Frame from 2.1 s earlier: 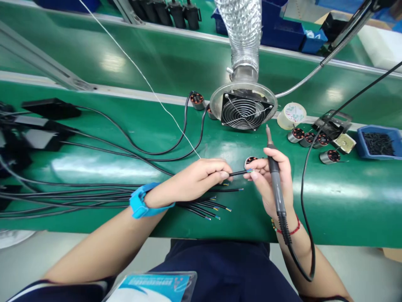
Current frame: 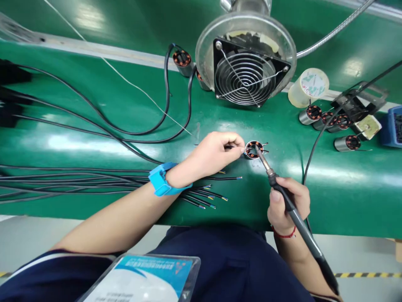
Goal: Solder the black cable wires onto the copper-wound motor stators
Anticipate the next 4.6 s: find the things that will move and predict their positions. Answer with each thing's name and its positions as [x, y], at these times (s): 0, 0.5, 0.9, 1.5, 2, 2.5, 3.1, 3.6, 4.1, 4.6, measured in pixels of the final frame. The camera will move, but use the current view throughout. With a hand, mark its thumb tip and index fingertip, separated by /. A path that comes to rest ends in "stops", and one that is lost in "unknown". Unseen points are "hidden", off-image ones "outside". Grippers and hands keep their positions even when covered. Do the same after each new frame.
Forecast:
soldering iron: [290, 208] [284, 206] [284, 203] [282, 192] [272, 164] [269, 165] [269, 167] [259, 170] [256, 172] [308, 198]
black cable: [129, 146] [130, 151] [131, 151] [132, 150] [131, 149] [132, 150] [133, 150] [134, 149] [130, 148] [144, 140]
left hand: [242, 150]/[242, 155] [240, 149]/[242, 154] [240, 148]/[242, 152] [240, 147]/[242, 151] [242, 148]/[243, 151] [240, 151]/[240, 153] [242, 153]/[239, 155] [242, 149]/[240, 152] [240, 146]/[237, 149] [254, 151]/[254, 156]
right hand: [267, 192]/[276, 178] [264, 191]/[266, 177] [263, 191]/[271, 177] [261, 178]/[274, 156] [256, 155]/[262, 133] [253, 155]/[260, 134] [252, 155]/[260, 134] [248, 157]/[250, 138] [248, 161]/[245, 142] [284, 177]/[297, 161]

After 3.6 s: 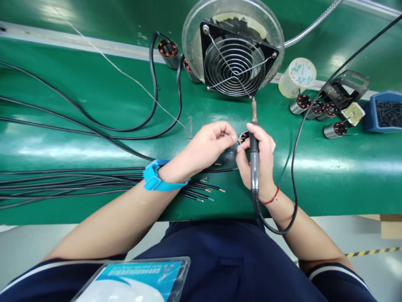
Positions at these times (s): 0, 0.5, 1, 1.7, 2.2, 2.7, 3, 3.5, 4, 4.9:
soldering iron: [254, 158] [251, 159] [301, 179] [299, 188] [297, 189] [297, 187] [291, 178] [280, 152] [273, 141] [283, 148]
black cable: [122, 147] [119, 146] [138, 137] [159, 142] [163, 142] [163, 142] [163, 142] [156, 141] stops
left hand: [236, 138]/[234, 142] [234, 136]/[231, 139] [249, 140]/[249, 145] [247, 142]/[249, 147] [247, 140]/[249, 146] [247, 140]/[249, 145] [247, 139]/[249, 145] [249, 139]/[249, 145] [245, 138]/[246, 141] [249, 138]/[252, 143]
right hand: [242, 147]/[243, 126] [243, 150]/[239, 130] [278, 162]/[289, 145] [276, 176]/[279, 165] [274, 177]/[278, 165] [276, 177]/[282, 163] [270, 169]/[282, 152] [262, 145]/[266, 122] [257, 145]/[259, 126] [263, 144]/[275, 120]

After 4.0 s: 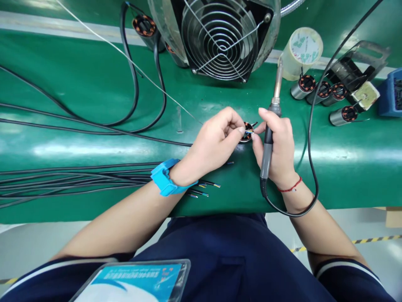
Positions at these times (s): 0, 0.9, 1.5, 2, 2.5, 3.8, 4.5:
soldering iron: [270, 130] [282, 138] [296, 172] [299, 180] [297, 178] [277, 135] [274, 144]
copper-wound motor stator: [246, 133] [246, 133] [246, 133] [246, 133] [246, 133] [246, 133] [246, 144]
black cable: [132, 134] [133, 134] [138, 133] [141, 133] [141, 134] [130, 134] [122, 132]
left hand: [239, 129]/[240, 132] [244, 128]/[247, 134] [247, 131]/[247, 132] [246, 130]/[246, 133] [247, 130]/[246, 131] [246, 132]/[249, 131] [246, 139]/[244, 141]
right hand: [252, 136]/[253, 113] [259, 134]/[272, 105] [275, 159]/[282, 140] [277, 166]/[275, 153] [276, 164]/[273, 154] [255, 132]/[263, 107] [250, 147]/[253, 124]

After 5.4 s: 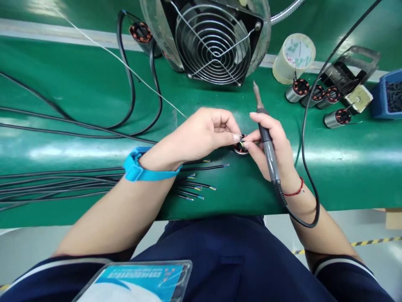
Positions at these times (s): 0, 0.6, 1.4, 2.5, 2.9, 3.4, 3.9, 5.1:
soldering iron: [266, 143] [277, 142] [264, 147] [266, 143] [264, 144] [271, 145] [267, 146] [284, 145]
copper-wound motor stator: [241, 146] [244, 144] [237, 138] [238, 143] [240, 149] [243, 149] [242, 154] [179, 71]
black cable: [124, 135] [122, 136] [117, 138] [118, 139] [116, 135] [120, 136] [120, 134] [51, 128]
left hand: [241, 139]/[237, 139] [237, 136]/[236, 136] [236, 133]/[237, 134] [236, 133]/[235, 134] [237, 146]/[239, 148] [232, 140]/[235, 142] [233, 142]/[234, 147] [159, 52]/[162, 41]
right hand: [246, 143]/[247, 116] [250, 139]/[263, 112] [244, 141]/[247, 122] [242, 139]/[256, 117] [244, 141]/[248, 118] [247, 140]/[256, 118] [243, 143]/[251, 121] [268, 134]/[271, 121]

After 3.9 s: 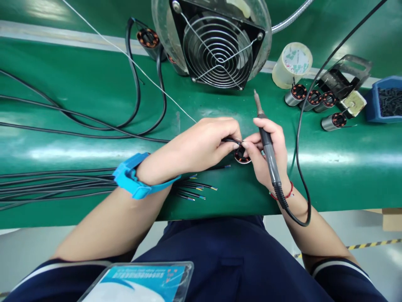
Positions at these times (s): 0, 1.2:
soldering iron: [268, 147] [283, 147]
copper-wound motor stator: [243, 154] [180, 73]
black cable: [127, 133] [54, 128]
left hand: [235, 142]/[235, 147] [163, 56]/[167, 46]
right hand: [244, 144]/[252, 122] [267, 136]/[271, 123]

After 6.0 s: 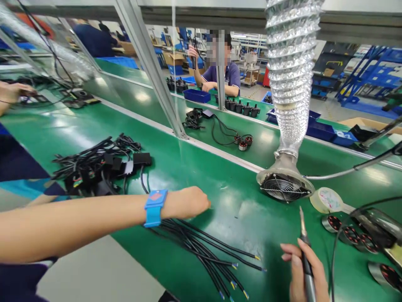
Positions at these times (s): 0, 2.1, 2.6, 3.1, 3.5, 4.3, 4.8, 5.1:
soldering iron: [308, 267] hidden [307, 272] [306, 273] [301, 270] [305, 271] outside [347, 242]
bunch of black cables: [185, 232] hidden [175, 222] [181, 196] [199, 192] [198, 191] [194, 203] [195, 200]

